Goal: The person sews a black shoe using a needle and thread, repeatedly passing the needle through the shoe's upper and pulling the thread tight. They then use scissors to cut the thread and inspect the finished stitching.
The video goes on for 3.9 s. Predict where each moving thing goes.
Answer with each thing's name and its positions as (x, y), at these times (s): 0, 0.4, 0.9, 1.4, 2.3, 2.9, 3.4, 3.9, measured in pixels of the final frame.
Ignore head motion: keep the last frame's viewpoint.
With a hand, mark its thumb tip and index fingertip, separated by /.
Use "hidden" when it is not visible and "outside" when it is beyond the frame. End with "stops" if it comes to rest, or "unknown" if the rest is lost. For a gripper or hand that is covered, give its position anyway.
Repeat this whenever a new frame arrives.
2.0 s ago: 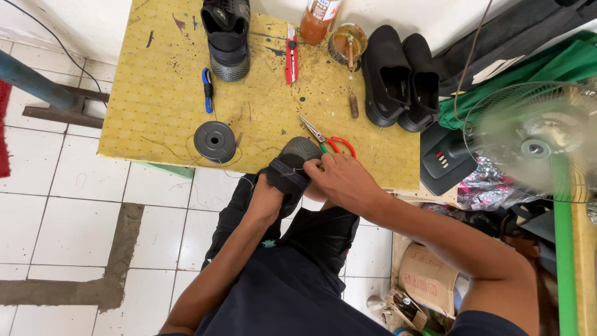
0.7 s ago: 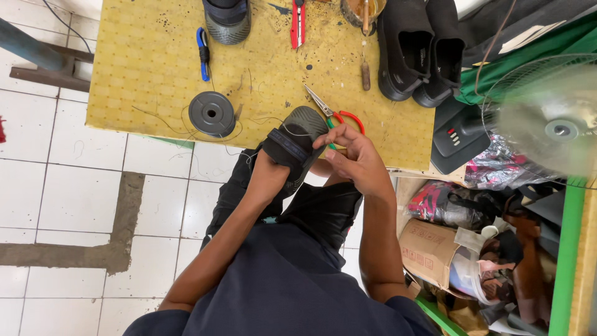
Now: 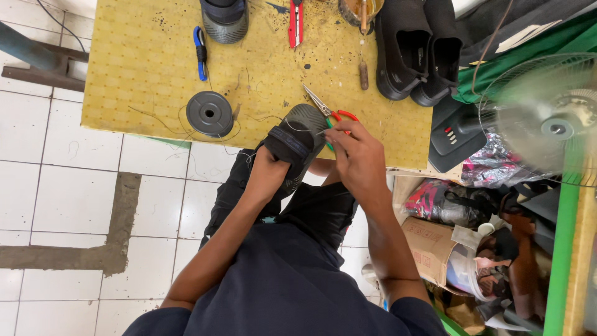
black shoe with grey sole: (295, 145) (290, 145) (288, 148) (288, 148) (282, 150) stops
sewing awl needle: (334, 133) (320, 138) (319, 143) (319, 148) (310, 155) (304, 159) (311, 153) (318, 145)
thin sewing thread: (297, 128) (291, 127) (302, 138) (312, 148) hidden hidden (297, 142) (296, 136)
left hand: (288, 157)/(291, 138) (286, 151)/(288, 128) (285, 154)/(283, 133) (268, 158)/(277, 147) (281, 155)/(284, 143) (286, 155)/(290, 141) (282, 153)/(285, 138) (282, 151)/(285, 136)
right hand: (330, 142)/(325, 139) (319, 144)/(308, 141) (318, 134)/(310, 128) (321, 154)/(325, 151) (318, 159)/(317, 164) (314, 154)/(310, 158) (356, 148)/(354, 123) (310, 145)/(305, 141)

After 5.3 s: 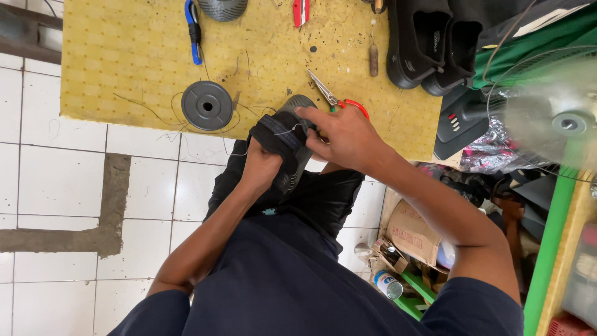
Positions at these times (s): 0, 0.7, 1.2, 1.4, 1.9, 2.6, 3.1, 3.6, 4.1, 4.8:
thin sewing thread: (288, 130) (286, 132) (295, 135) (295, 137) (293, 136) (295, 135) (303, 137) (302, 133) (292, 123) hidden
left hand: (291, 138)/(293, 118) (289, 147)/(291, 130) (281, 143)/(290, 129) (287, 147)/(292, 129) (278, 145)/(289, 141) (274, 148)/(288, 128) (275, 146)/(284, 128) (274, 148)/(285, 141) (275, 137)/(284, 125) (267, 150)/(273, 138)
right hand: (313, 138)/(300, 123) (315, 140)/(318, 131) (321, 149)/(315, 139) (323, 149)/(317, 142) (324, 146)/(322, 141) (328, 146)/(325, 153) (341, 175)/(358, 113) (333, 141)/(323, 133) (320, 133)/(303, 134) (321, 148)/(321, 148)

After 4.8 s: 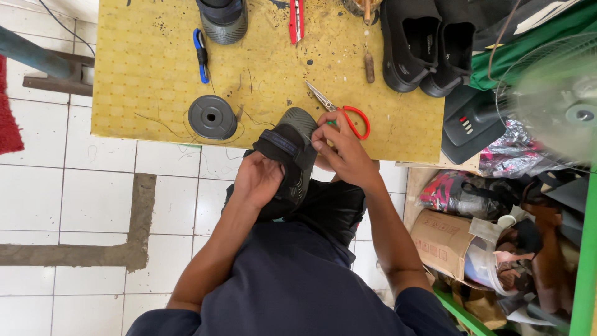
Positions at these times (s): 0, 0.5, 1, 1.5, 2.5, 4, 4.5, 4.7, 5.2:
black shoe with grey sole: (289, 154) (282, 156) (280, 153) (278, 154) (277, 155) (281, 152) (282, 156) (283, 159) (279, 160)
left hand: (271, 156)/(276, 144) (263, 153)/(272, 139) (272, 158)/(271, 134) (265, 163)/(261, 135) (270, 146)/(271, 135) (287, 146)/(289, 141) (280, 148)/(279, 130) (280, 152)/(275, 126) (274, 159)/(281, 140)
right hand: (315, 147)/(315, 147) (312, 153)/(310, 158) (306, 154)/(302, 159) (306, 150)/(302, 155) (307, 153)/(298, 141) (304, 139)/(311, 141) (303, 134)/(310, 140) (302, 140)/(307, 139) (305, 150)/(307, 146)

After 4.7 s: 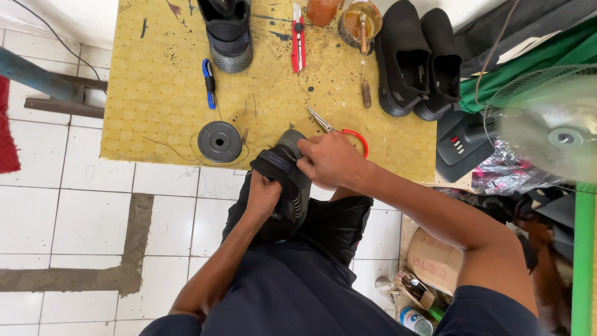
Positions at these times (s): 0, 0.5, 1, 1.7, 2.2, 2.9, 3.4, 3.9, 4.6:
thin sewing thread: (289, 154) (288, 156) (288, 161) (287, 167) (294, 166) (305, 165) (305, 162) hidden hidden
left hand: (282, 172)/(277, 147) (277, 180)/(284, 161) (277, 174)/(283, 161) (274, 170)/(286, 168) (276, 169)/(282, 161) (269, 176)/(277, 160) (278, 176)/(292, 170) (274, 168)/(283, 160) (270, 178)/(279, 165)
right hand: (305, 162)/(310, 162) (309, 173)/(310, 169) (308, 177)/(311, 171) (313, 171)/(309, 166) (316, 167)/(308, 167) (320, 171)/(319, 175) (327, 169)/(315, 166) (312, 162)/(308, 163) (311, 181)/(311, 184)

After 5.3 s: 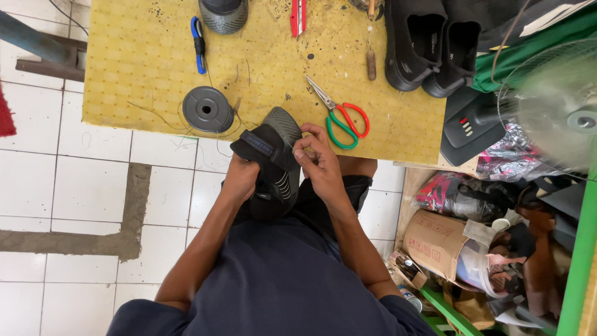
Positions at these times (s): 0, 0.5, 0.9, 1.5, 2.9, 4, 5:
sewing awl needle: (309, 153) (309, 153) (303, 150) (296, 145) hidden hidden hidden
left hand: (265, 165)/(261, 133) (261, 166)/(260, 134) (267, 153)/(264, 135) (270, 150)/(269, 137) (271, 159)/(277, 138) (269, 163)/(270, 129) (272, 157)/(279, 144)
right hand: (298, 155)/(297, 159) (296, 151)/(293, 155) (312, 162)/(299, 154) (300, 152)/(290, 147) (298, 146)/(301, 148) (293, 150)/(298, 146) (299, 153)/(301, 147)

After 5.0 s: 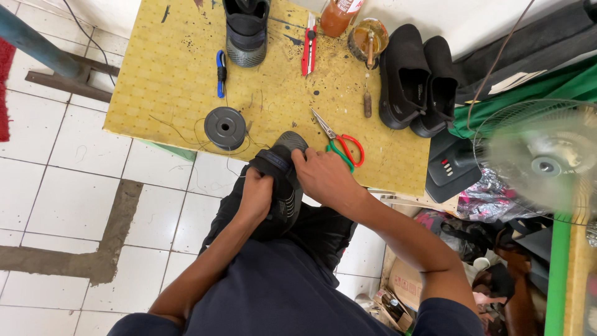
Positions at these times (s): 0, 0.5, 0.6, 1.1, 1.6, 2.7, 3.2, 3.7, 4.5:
left hand: (275, 179)/(283, 167) (269, 180)/(283, 164) (270, 181)/(282, 166) (272, 181)/(284, 177) (277, 171)/(287, 161) (285, 176)/(283, 194) (283, 187)/(283, 201) (274, 186)/(284, 184) (279, 181)/(280, 168)
right hand: (304, 175)/(306, 169) (302, 176)/(305, 170) (303, 176)/(306, 170) (311, 179)/(308, 174) (312, 175)/(304, 170) (312, 176)/(310, 179) (312, 177)/(310, 178) (315, 172)/(311, 177) (325, 174)/(322, 170)

